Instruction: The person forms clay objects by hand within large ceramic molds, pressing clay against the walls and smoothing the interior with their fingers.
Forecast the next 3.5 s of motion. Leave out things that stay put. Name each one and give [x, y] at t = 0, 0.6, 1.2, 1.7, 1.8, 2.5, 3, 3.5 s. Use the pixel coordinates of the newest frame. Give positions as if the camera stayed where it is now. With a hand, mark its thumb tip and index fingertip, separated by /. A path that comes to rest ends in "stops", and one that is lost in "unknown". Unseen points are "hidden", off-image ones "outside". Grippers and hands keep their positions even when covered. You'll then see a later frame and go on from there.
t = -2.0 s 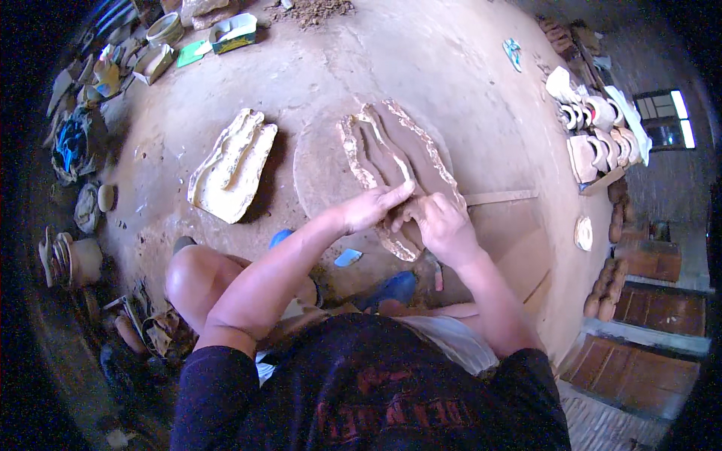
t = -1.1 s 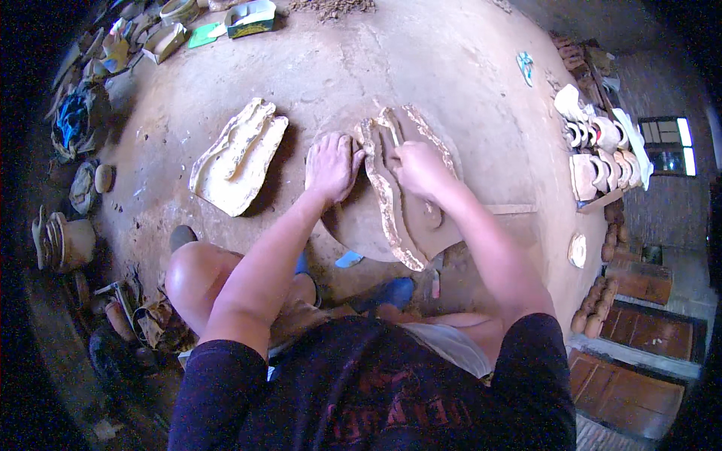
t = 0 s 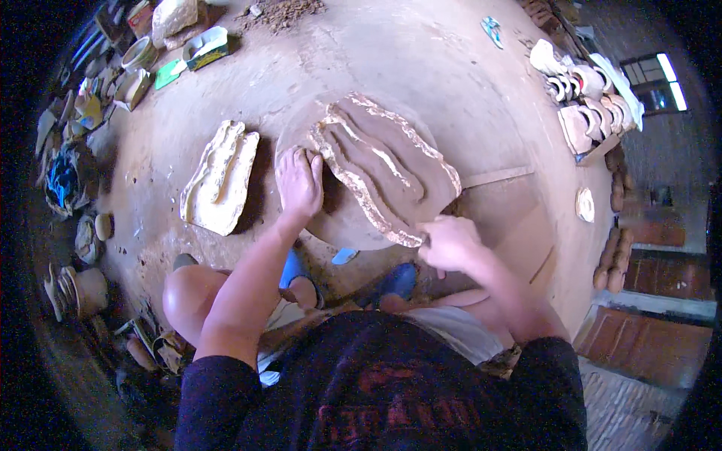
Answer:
clay-lined ceramic mold: [386, 167] [386, 158] [378, 154] [382, 149] [380, 151] [381, 148] [377, 145] [367, 139]
round pottery turntable: [359, 169] [374, 177] [360, 176] [365, 175] [365, 175] [368, 168] stops
lump of brown clay: [309, 157] [305, 139] [307, 168] [308, 201] [309, 206] [341, 233] [334, 194] [346, 199]
left hand: [318, 159]/[305, 151] [314, 141]/[299, 129] [313, 170]/[297, 156] [314, 199]/[308, 195] [316, 204]/[311, 200] [348, 231]/[342, 230] [350, 194]/[336, 191] [361, 203]/[348, 198]
right hand: [424, 247]/[423, 229] [436, 206]/[433, 199] [393, 199]/[395, 168] [383, 209]/[382, 191] [383, 213]/[383, 200] [394, 243]/[398, 230] [414, 205]/[415, 197] [408, 176]/[411, 180]

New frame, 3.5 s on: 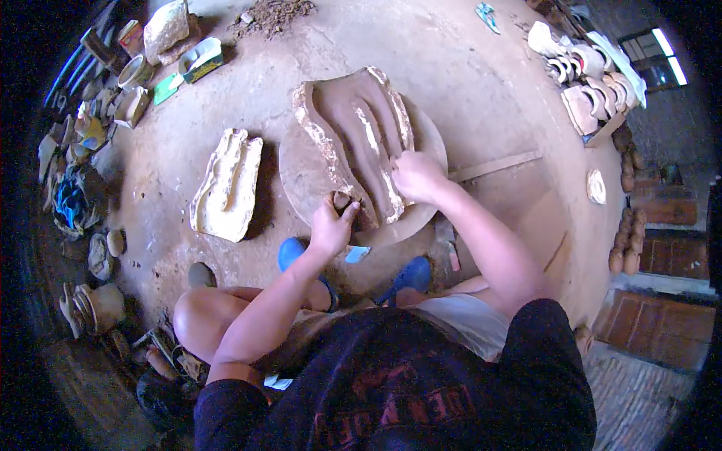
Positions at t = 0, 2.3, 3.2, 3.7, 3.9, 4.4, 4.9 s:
clay-lined ceramic mold: [357, 142] [362, 142] [372, 145] [372, 145] [372, 145] [370, 153] [376, 163]
lump of brown clay: [341, 202] [322, 175] [363, 207] [386, 247] [394, 246] [325, 200] [352, 209]
left hand: [355, 205]/[343, 200] [321, 178]/[318, 174] [362, 188]/[355, 198] [396, 226]/[393, 253] [401, 233]/[401, 245] [336, 189]/[333, 188] [365, 207]/[354, 205]
right hand: [399, 175]/[403, 178] [376, 126]/[385, 130] [383, 211]/[393, 209] [394, 252]/[401, 244] [402, 249]/[407, 242] [407, 193]/[407, 183] [373, 192]/[381, 190]

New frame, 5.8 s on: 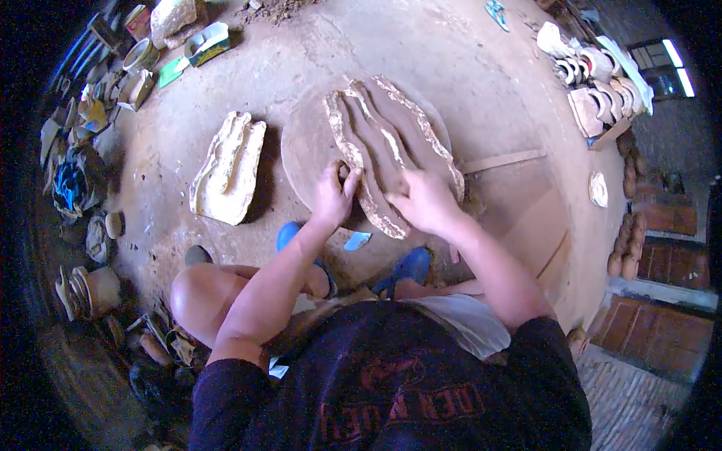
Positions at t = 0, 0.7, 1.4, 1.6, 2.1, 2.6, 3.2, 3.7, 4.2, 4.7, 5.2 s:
clay-lined ceramic mold: [390, 152] [391, 153] [388, 149] [391, 151] [393, 160] [398, 158] [410, 144] [386, 152] stops
round pottery turntable: [364, 154] [366, 154] [367, 155] [367, 155] [370, 157] [380, 148] [389, 152] [378, 151] stops
lump of brown clay: [343, 173] [331, 165] [335, 182] [334, 179] [323, 178] [325, 194] [379, 193] [305, 171] [295, 152] [289, 144] [306, 163]
left hand: [360, 172]/[347, 170] [348, 164]/[335, 169] [349, 183]/[338, 181] [348, 181]/[336, 176] [339, 177]/[331, 179] [337, 192]/[329, 192] [380, 192]/[377, 190] [320, 165]/[301, 160] [309, 143]/[301, 150] [306, 137]/[297, 143] [320, 158]/[310, 159]
right hand: [394, 200]/[400, 194] [393, 218]/[402, 216] [364, 173]/[378, 179] [365, 192]/[380, 195] [404, 254]/[413, 249] [445, 242]/[441, 248] [405, 210]/[406, 188] [393, 166]/[394, 127] [378, 194]/[365, 147] [382, 205]/[359, 180] [383, 195]/[392, 180]

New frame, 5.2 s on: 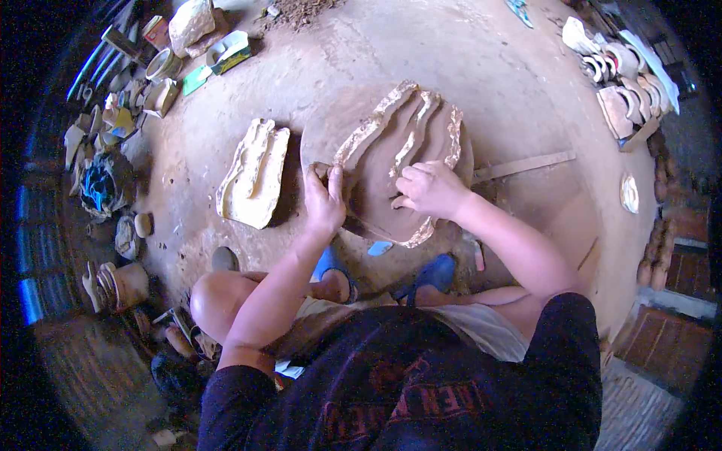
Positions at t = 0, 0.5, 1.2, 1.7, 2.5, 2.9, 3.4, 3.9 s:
clay-lined ceramic mold: [400, 161] [404, 157] [417, 153] [417, 153] [412, 154] [406, 157] stops
lump of brown clay: [322, 173] [336, 187] [409, 243] [414, 239] [348, 182] [333, 163] [331, 156] [338, 167]
left hand: [335, 168]/[326, 168] [351, 184]/[336, 179] [416, 226]/[419, 243] [425, 235]/[418, 245] [358, 185]/[344, 177] [339, 165]/[331, 156] [336, 161]/[330, 149] [345, 173]/[333, 160]
right hand: [398, 205]/[407, 190] [392, 203]/[409, 188] [412, 261]/[414, 236] [423, 254]/[426, 234] [414, 204]/[425, 201] [416, 199]/[435, 180] [403, 204]/[389, 150] [397, 200]/[396, 168]

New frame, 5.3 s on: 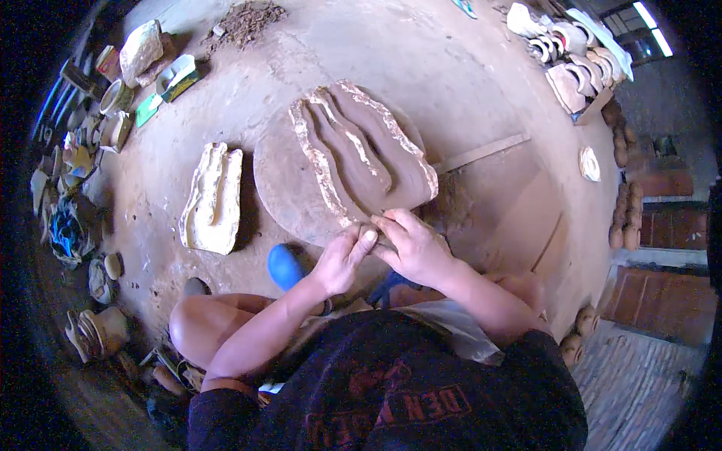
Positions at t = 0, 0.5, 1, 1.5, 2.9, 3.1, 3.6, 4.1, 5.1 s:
clay-lined ceramic mold: [363, 154] [363, 154] [356, 160] [353, 162] [354, 166] [358, 164] [354, 166] stops
lump of brown clay: [368, 235] [387, 241] hidden hidden hidden hidden hidden hidden hidden
left hand: [373, 234]/[369, 241] [383, 236]/[377, 237] [325, 196]/[308, 178] [316, 191]/[304, 173] [311, 188]/[302, 169] [311, 185]/[304, 167] [305, 182]/[301, 164] [305, 181]/[301, 163] [309, 187]/[302, 168]
right hand: [374, 246]/[379, 223] [392, 250]/[392, 231] [381, 175]/[386, 169] [370, 165]/[382, 168] [374, 121]/[373, 124] [377, 164]/[361, 147] [384, 192]/[350, 183] [389, 199]/[354, 197] [381, 187]/[384, 185]

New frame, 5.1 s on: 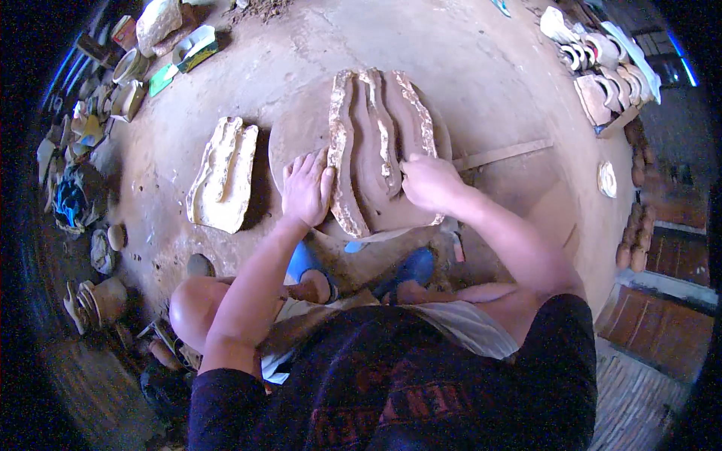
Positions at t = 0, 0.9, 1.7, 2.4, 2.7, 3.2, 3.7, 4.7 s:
clay-lined ceramic mold: [381, 153] [404, 158] [395, 155] [396, 154] [398, 156] [399, 154] [391, 149] [407, 144]
round pottery turntable: [360, 158] [360, 158] [365, 152] [365, 156] [368, 156] [369, 156] [364, 158] [382, 163]
lump of brown clay: hidden [413, 270] [338, 223] [351, 236] [354, 239] [353, 239] [352, 234] [452, 236]
left hand: [332, 171]/[326, 149] [423, 264]/[415, 260] [362, 214]/[350, 227] [365, 215]/[357, 232] [372, 215]/[365, 233] [368, 215]/[359, 234] [375, 214]/[366, 227] [406, 246]/[379, 212]
right hand: [409, 179]/[411, 177] [415, 287]/[419, 261] [403, 252]/[395, 205] [429, 240]/[434, 194] [429, 242]/[436, 194] [409, 242]/[405, 213] [433, 216]/[435, 212] [463, 228]/[447, 227]

